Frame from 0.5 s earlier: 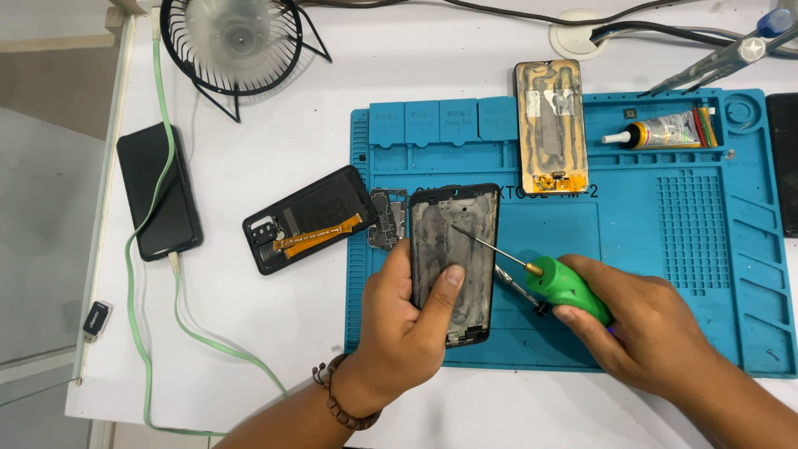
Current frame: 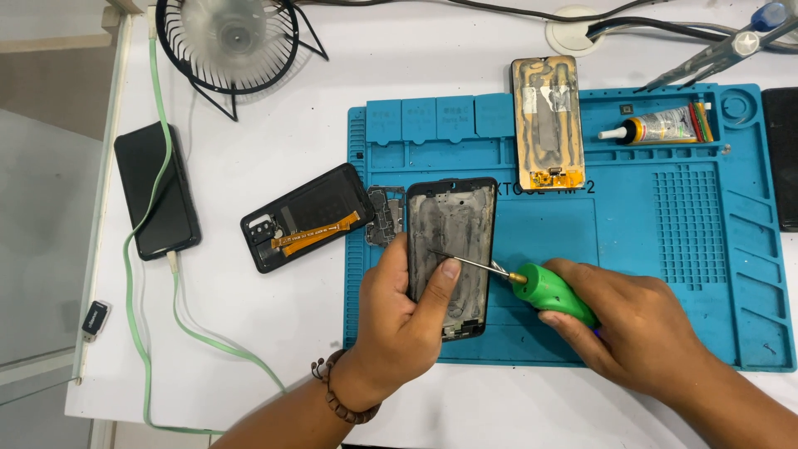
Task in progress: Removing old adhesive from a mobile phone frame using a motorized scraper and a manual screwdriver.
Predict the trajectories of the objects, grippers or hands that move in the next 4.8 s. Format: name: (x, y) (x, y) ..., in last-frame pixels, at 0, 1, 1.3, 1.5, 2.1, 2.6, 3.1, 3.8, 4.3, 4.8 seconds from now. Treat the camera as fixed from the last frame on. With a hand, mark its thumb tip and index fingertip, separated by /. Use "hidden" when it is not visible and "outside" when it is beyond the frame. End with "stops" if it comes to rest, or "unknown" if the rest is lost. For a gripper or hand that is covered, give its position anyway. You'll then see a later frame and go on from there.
black phone frame with gray adhesive residue: (449, 259) (451, 260) (451, 260) (450, 261) (455, 265) (460, 265) (452, 263) (454, 265) (478, 285) (473, 276)
green motorized scraper: (551, 293) (551, 289) (551, 287) (552, 286) (557, 283) (556, 283) (573, 272) (626, 254) (682, 232) (630, 259)
left hand: (452, 265)/(453, 246) (454, 263)/(456, 248) (453, 263)/(456, 242) (454, 264)/(456, 242) (454, 268)/(455, 253) (460, 269)/(461, 260) (454, 265)/(455, 241) (453, 266)/(457, 253) (469, 294)/(438, 309) (470, 281)/(466, 232)
right hand: (546, 320)/(545, 272) (542, 314)/(546, 267) (543, 312)/(547, 266) (546, 309)/(549, 263) (551, 307)/(555, 260) (549, 306)/(553, 260) (564, 296)/(567, 251) (618, 279)/(631, 228) (671, 255)/(676, 206) (618, 288)/(619, 228)

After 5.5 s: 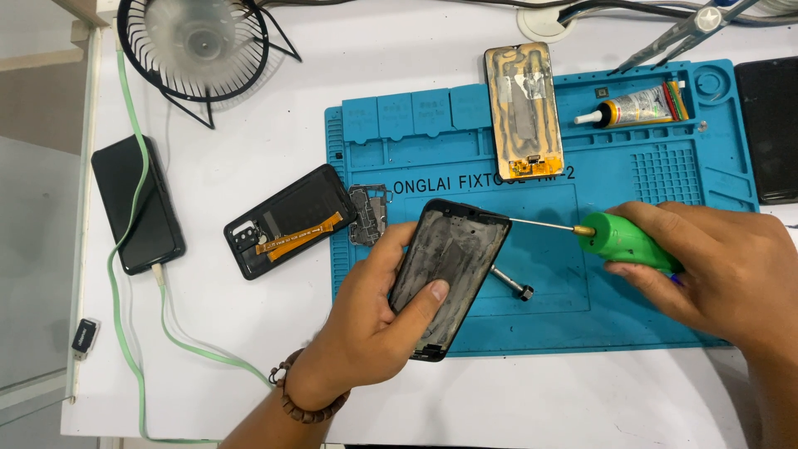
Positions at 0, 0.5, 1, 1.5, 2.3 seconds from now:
black phone frame with gray adhesive residue: (449, 278) (457, 282) (459, 284) (464, 290) (448, 273)
green motorized scraper: (623, 242) (610, 250) (612, 246) (610, 247) (633, 207)
left hand: (441, 282)/(444, 238) (452, 288)/(459, 255) (454, 290)/(461, 257) (455, 296)/(465, 262) (439, 268)/(446, 227)
right hand: (612, 272)/(610, 217) (600, 281)/(601, 219) (600, 278)/(607, 219) (598, 278)/(605, 220) (619, 233)/(637, 179)

